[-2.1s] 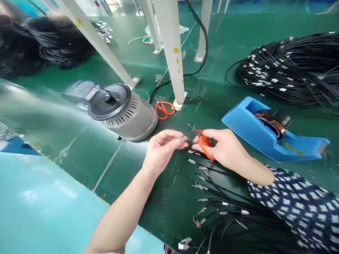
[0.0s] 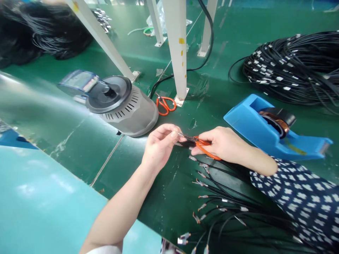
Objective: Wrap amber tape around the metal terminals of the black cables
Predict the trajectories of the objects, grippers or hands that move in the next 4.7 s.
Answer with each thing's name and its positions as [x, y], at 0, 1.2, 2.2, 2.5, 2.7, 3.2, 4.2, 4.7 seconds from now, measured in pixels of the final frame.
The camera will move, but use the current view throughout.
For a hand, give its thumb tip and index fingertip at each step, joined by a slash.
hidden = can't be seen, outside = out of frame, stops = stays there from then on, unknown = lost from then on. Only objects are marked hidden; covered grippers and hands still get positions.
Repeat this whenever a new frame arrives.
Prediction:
orange-handled scissors: [200, 145] [200, 144] [204, 113] [207, 112] stops
black cable with metal terminal: [188, 143] [189, 143] [194, 140] [194, 138] [197, 139] stops
left hand: [180, 131]/[177, 132] [182, 133]/[179, 132] [181, 131]/[178, 126] [176, 129]/[176, 129] [173, 123]/[173, 122] [186, 209]/[189, 210] outside outside
right hand: [189, 150]/[208, 152] [190, 148]/[208, 148] [205, 121]/[211, 121] unknown

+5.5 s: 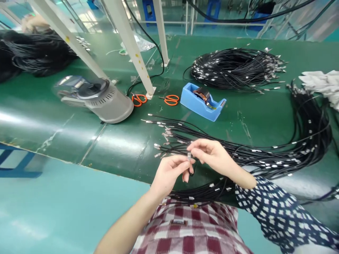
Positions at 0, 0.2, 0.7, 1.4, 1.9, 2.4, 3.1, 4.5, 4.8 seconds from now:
piece of amber tape: hidden hidden hidden hidden hidden hidden [224, 105] [198, 160] [195, 162]
left hand: [192, 162]/[193, 163] [195, 163]/[196, 163] [193, 160]/[190, 154] [195, 162]/[193, 158] [193, 164]/[192, 161] [193, 163]/[192, 161] [194, 164]/[192, 161] [192, 164]/[190, 155] [192, 165]/[193, 155]
right hand: [191, 151]/[190, 153] [190, 151]/[193, 157] [192, 158]/[192, 161] [220, 101]/[219, 104] [214, 109]/[215, 108] [223, 99]/[226, 100] [225, 108]/[227, 110] [199, 163]/[198, 162] [198, 164]/[196, 147]

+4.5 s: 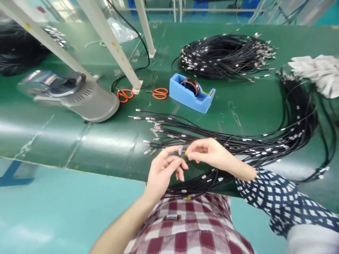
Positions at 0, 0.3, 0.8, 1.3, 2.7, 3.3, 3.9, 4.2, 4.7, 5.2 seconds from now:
black cable with metal terminal: [180, 152] [180, 154] [181, 155] [181, 155] [180, 155] [167, 155] [173, 152] [176, 153] stops
piece of amber tape: [186, 153] [184, 156] [183, 157] [182, 156] [181, 156] [187, 153] [181, 154] [177, 154] stops
left hand: [180, 158]/[179, 149] [181, 159]/[182, 149] [181, 161]/[184, 150] [182, 161]/[184, 149] [180, 161]/[182, 150] [179, 157]/[176, 161] [177, 158]/[171, 148] [178, 159]/[178, 147] stops
right hand: [187, 156]/[187, 156] [186, 158]/[185, 141] [186, 156]/[183, 141] [184, 156]/[183, 142] [183, 156]/[183, 144] [187, 152]/[186, 149] [182, 154]/[185, 156] [177, 155]/[181, 157] stops

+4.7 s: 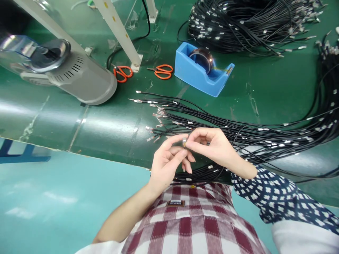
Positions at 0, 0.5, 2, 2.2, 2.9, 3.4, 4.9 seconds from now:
left hand: [187, 150]/[186, 137] [186, 150]/[186, 138] [181, 141]/[185, 138] [184, 143]/[181, 140] [188, 146]/[187, 154] [187, 149]/[184, 150] [188, 149]/[187, 150]
right hand: [185, 143]/[190, 147] [185, 144]/[190, 147] [185, 142]/[186, 145] [187, 141]/[187, 145] [185, 144]/[186, 146] [192, 143]/[192, 141] [184, 159]/[196, 170]

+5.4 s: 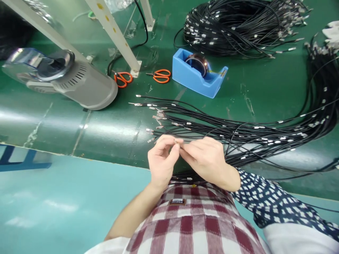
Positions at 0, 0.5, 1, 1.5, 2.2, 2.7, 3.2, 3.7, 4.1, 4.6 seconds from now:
black cable with metal terminal: [179, 144] [170, 140] [173, 141] [175, 144] [178, 170] [182, 162] hidden hidden hidden hidden
black cable with metal terminal: hidden hidden hidden hidden hidden [178, 138] [188, 138] [191, 134] [193, 134] [193, 137]
piece of amber tape: hidden hidden hidden [175, 144] [168, 175] hidden hidden hidden hidden hidden
left hand: [179, 144]/[180, 145] [168, 139]/[173, 139] [174, 140]/[174, 142] [171, 141]/[177, 138] [170, 176]/[176, 176] [175, 164]/[179, 164] [185, 140]/[186, 140] [198, 138]/[193, 143] stops
right hand: [181, 149]/[185, 153] [172, 149]/[173, 151] [174, 148]/[177, 152] [179, 154]/[179, 157] [188, 143]/[190, 141] [185, 140]/[189, 141] [194, 145]/[197, 148] [231, 80]/[228, 81] [221, 72]/[220, 76] [225, 71]/[227, 72]

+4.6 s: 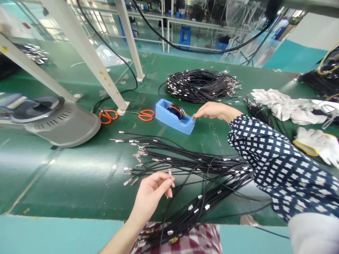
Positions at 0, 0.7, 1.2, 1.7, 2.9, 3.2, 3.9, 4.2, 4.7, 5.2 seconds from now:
piece of amber tape: [194, 116] [193, 119] [189, 142] [179, 174] [171, 176] [170, 178] stops
left hand: [173, 178]/[172, 180] [173, 177]/[172, 180] [172, 175]/[171, 178] [176, 177]/[175, 180] [170, 179]/[172, 165] [171, 181]/[174, 165] [171, 182]/[175, 166] [171, 182]/[175, 166] [166, 176]/[164, 179] [167, 176]/[165, 177]
right hand: [194, 116]/[196, 116] [195, 120]/[195, 122] [189, 141]/[189, 144] [181, 171]/[181, 180] [172, 177]/[174, 181] [171, 176]/[173, 181] [170, 176]/[174, 179] [168, 176]/[172, 179] [170, 178]/[171, 184] [171, 177]/[172, 182]

